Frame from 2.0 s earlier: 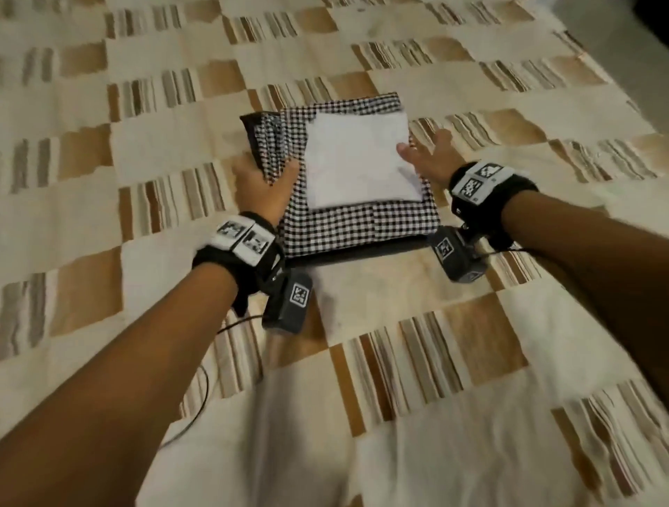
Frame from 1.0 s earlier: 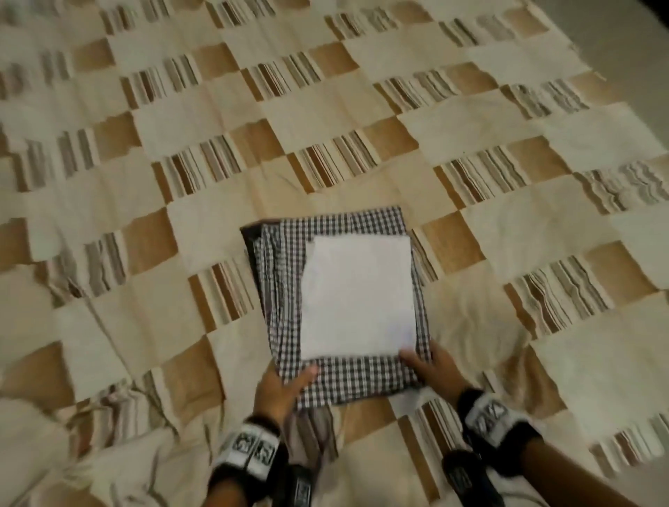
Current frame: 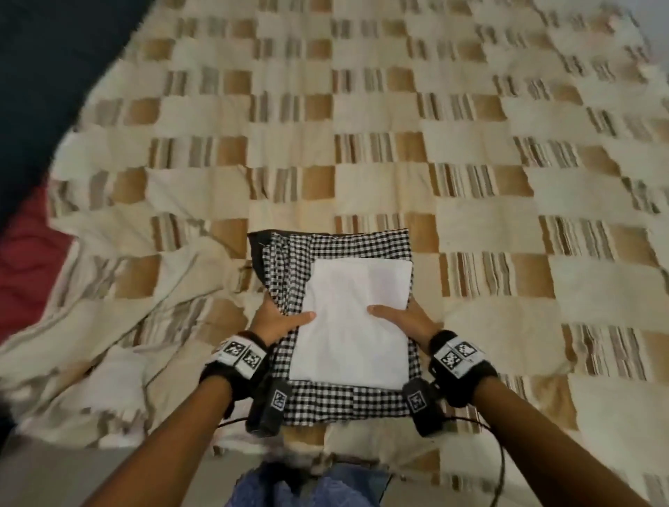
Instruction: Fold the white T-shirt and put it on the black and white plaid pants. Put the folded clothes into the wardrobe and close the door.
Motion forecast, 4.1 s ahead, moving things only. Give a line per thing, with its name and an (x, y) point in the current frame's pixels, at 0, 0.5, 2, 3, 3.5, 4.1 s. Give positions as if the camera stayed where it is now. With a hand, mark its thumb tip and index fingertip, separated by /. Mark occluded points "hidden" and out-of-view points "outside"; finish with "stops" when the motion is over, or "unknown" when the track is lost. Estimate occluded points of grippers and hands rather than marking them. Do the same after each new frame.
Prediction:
stack of folded clothes (white T-shirt, plaid pants, dark garment): (340, 326) outside hidden hidden hidden hidden
left hand: (318, 312)/(289, 288) outside unknown
right hand: (366, 308)/(374, 289) outside unknown

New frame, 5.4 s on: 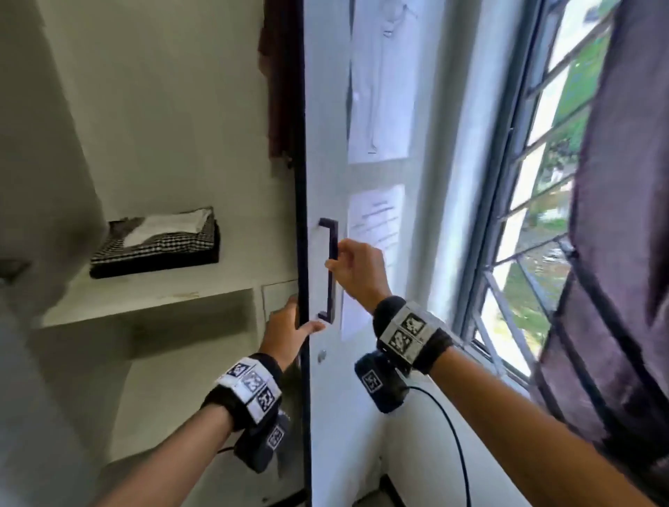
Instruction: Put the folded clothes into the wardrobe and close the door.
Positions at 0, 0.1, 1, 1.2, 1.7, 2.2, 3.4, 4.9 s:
wardrobe door with figure drawing and task sheet: (361, 251) (355, 248) (346, 224) (346, 229) (347, 205) stops
wardrobe door with QR code sheet: (31, 418) (31, 418) (31, 418) (31, 418) outside outside (104, 246) (128, 225)
left hand: (323, 322)/(310, 306) (311, 313)/(298, 302) (260, 277)/(253, 270) (243, 298)/(242, 281) outside unknown
right hand: (326, 261)/(330, 262) (315, 257)/(321, 262) (265, 233)/(270, 237) (265, 234)/(273, 242) (67, 502)/(67, 449) outside (231, 342)/(247, 290) (246, 281)/(269, 261)

